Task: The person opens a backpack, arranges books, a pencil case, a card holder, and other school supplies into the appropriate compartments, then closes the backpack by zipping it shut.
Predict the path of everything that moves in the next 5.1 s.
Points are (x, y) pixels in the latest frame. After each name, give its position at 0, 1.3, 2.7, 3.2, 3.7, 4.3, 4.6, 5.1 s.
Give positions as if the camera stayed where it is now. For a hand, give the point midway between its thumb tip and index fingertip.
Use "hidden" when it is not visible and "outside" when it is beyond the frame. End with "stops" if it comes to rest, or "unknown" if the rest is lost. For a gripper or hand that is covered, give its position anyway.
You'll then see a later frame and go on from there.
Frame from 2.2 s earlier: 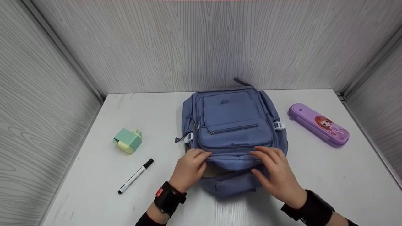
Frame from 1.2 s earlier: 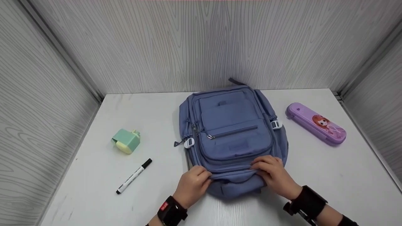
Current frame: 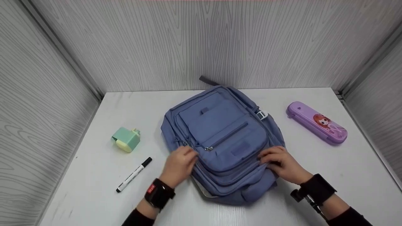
blue backpack: (225, 143) (225, 142) (233, 136) (238, 134) stops
left hand: (196, 154) (176, 139) (193, 157) (205, 160) (210, 160) stops
right hand: (260, 162) (262, 164) (242, 171) (224, 183) (228, 180) (236, 180) (244, 178) (257, 179)

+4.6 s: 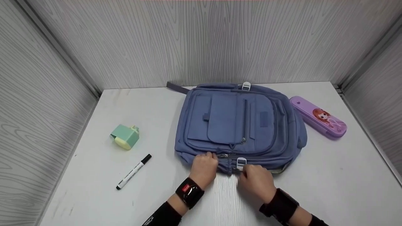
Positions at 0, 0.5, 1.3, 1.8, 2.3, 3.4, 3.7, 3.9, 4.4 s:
blue backpack: (239, 128) (239, 128) (235, 128) (235, 127) (234, 127) (231, 129) (229, 130) (228, 131) hidden
left hand: (209, 155) (208, 154) (200, 149) (223, 159) (251, 168) (241, 172) (235, 174) (233, 175) unknown
right hand: (244, 173) (256, 174) (282, 173) (274, 174) (270, 174) (288, 160) (289, 152) (289, 145) unknown

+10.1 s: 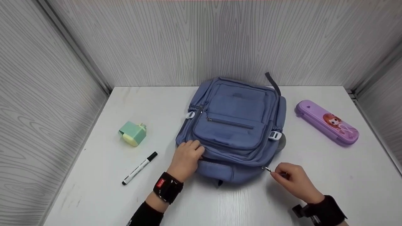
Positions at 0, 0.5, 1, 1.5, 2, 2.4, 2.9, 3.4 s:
left hand: (196, 150) (232, 156) (233, 160) (232, 163) (231, 163) (228, 163) (227, 162) unknown
right hand: (272, 174) (270, 173) (280, 160) (285, 144) (284, 136) (286, 140) (283, 143) unknown

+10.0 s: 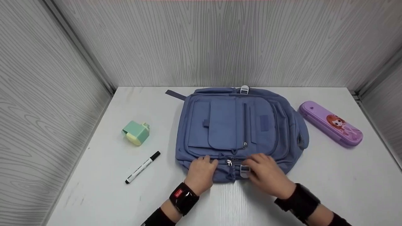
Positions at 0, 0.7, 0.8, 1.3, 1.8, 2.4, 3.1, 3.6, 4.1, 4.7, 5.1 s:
left hand: (209, 166) (210, 166) (210, 166) (210, 166) (209, 166) (207, 163) (196, 154) (209, 155) (257, 162) (258, 167) (255, 174)
right hand: (245, 164) (228, 168) (228, 167) (233, 164) (248, 162) (274, 161) (291, 159) (284, 160) (278, 160) (283, 154) (288, 146)

